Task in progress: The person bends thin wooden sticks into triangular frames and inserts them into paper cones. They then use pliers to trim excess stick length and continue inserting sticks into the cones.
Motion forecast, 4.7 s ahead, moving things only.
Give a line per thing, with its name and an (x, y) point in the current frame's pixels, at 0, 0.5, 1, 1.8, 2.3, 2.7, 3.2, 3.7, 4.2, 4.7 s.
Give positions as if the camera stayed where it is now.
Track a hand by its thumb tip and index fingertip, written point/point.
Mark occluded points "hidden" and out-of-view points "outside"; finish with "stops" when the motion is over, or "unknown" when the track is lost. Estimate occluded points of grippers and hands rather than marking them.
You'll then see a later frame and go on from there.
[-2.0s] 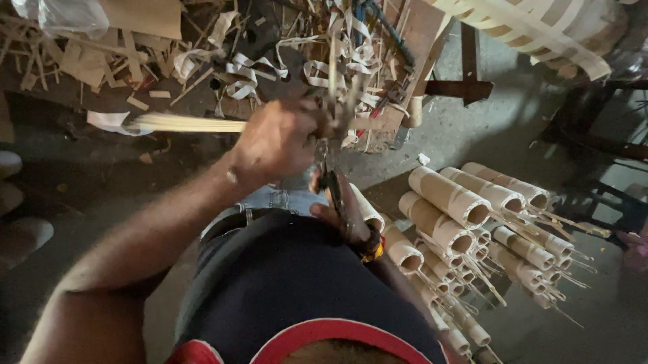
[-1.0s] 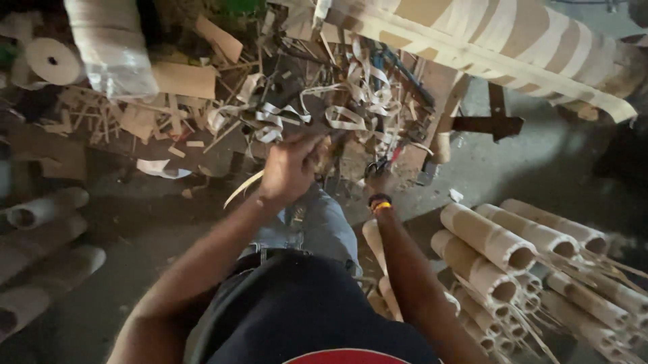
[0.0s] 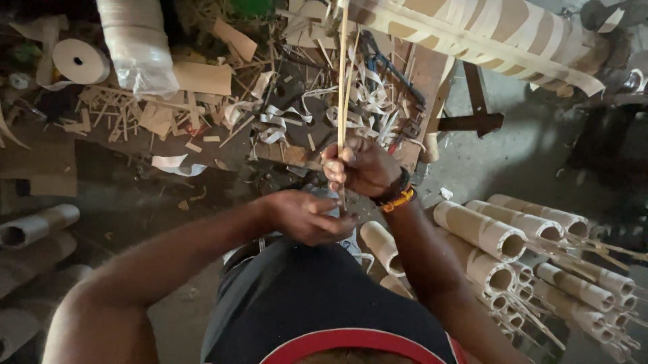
bundle of thin wooden sticks: (342, 111) (313, 89) (276, 97) (249, 99) (261, 119) (255, 111) (256, 115) (261, 116) stops
left hand: (334, 204)/(345, 211) (296, 201)/(309, 211) (270, 120)/(264, 101) (251, 108)/(253, 108) (261, 127)/(257, 120) (259, 117)/(258, 105) (258, 123)/(258, 117) (262, 123)/(262, 112) stops
right hand: (349, 154)/(330, 156) (317, 146)/(298, 153) (286, 142)/(272, 128) (269, 125)/(267, 97) (284, 83)/(282, 70) (273, 91)/(271, 80) (279, 89)/(298, 44) (285, 91)/(300, 50) stops

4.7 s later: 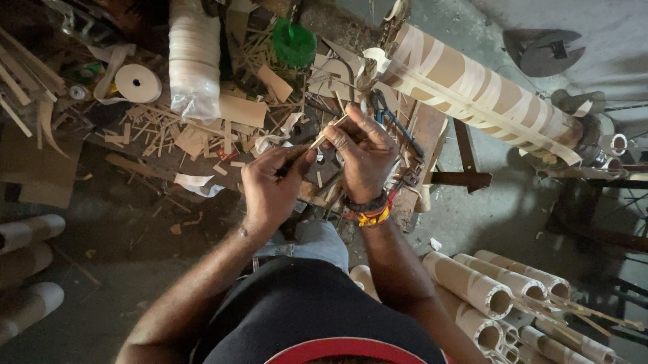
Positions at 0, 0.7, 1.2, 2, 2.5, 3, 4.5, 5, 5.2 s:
bundle of thin wooden sticks: (309, 150) (311, 148) (311, 149) (308, 147) (306, 146) (307, 146) (302, 144) (294, 141) (289, 139)
left hand: (311, 157)/(307, 146) (311, 156)/(310, 147) (312, 157)/(309, 149) (306, 155)/(306, 144) (305, 154)/(304, 144) (305, 155)/(305, 145) (300, 151)/(299, 142) (296, 143)/(294, 136) (290, 141)/(289, 133)
right hand: (333, 131)/(353, 105) (335, 130)/(350, 108) (332, 130)/(347, 112) (333, 131)/(346, 112) (328, 129)/(347, 103) (329, 129)/(343, 108) (332, 130)/(337, 115) (332, 122)/(333, 114) (333, 118)/(328, 111)

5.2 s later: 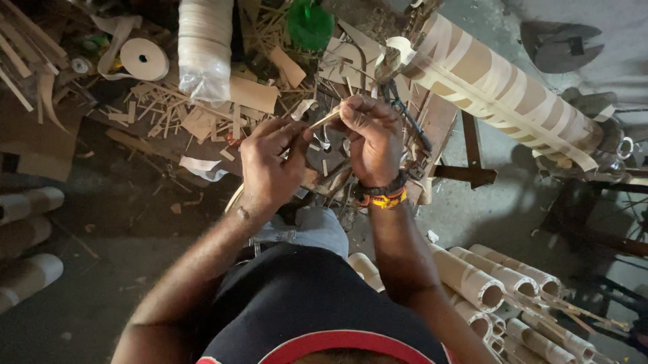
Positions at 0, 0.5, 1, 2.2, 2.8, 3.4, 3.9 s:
bundle of thin wooden sticks: (306, 129) (285, 116) (239, 135) (342, 141) (408, 222) (449, 254) (459, 268)
left hand: (307, 131)/(306, 123) (284, 123)/(283, 114) (238, 140)/(235, 124) (343, 144)/(340, 139) (418, 219)/(420, 210) (453, 263)/(456, 251) (457, 269)/(460, 257)
right hand: (353, 109)/(349, 102) (336, 80)/(337, 61) (312, 51)/(321, 26) (389, 119)/(382, 113) (475, 208)/(475, 191) (487, 242)/(474, 230) (553, 250)/(550, 240)

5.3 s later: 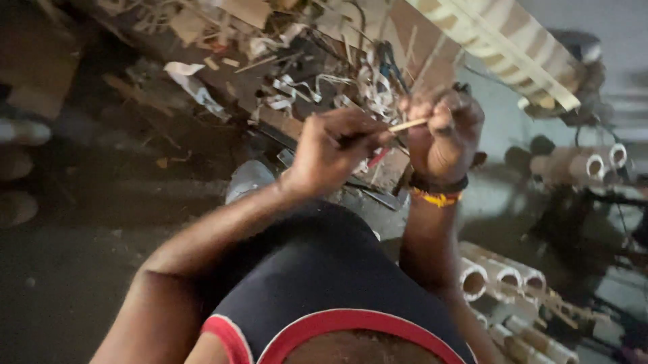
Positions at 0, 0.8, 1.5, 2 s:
bundle of thin wooden sticks: (380, 131) (398, 119) (349, 103) (360, 112)
left hand: (383, 139)/(384, 132) (394, 123)/(398, 123) (395, 97)/(408, 82) (395, 109)/(393, 98)
right hand: (441, 121)/(444, 112) (469, 103)/(466, 101) (432, 86)/(431, 76) (424, 92)/(432, 81)

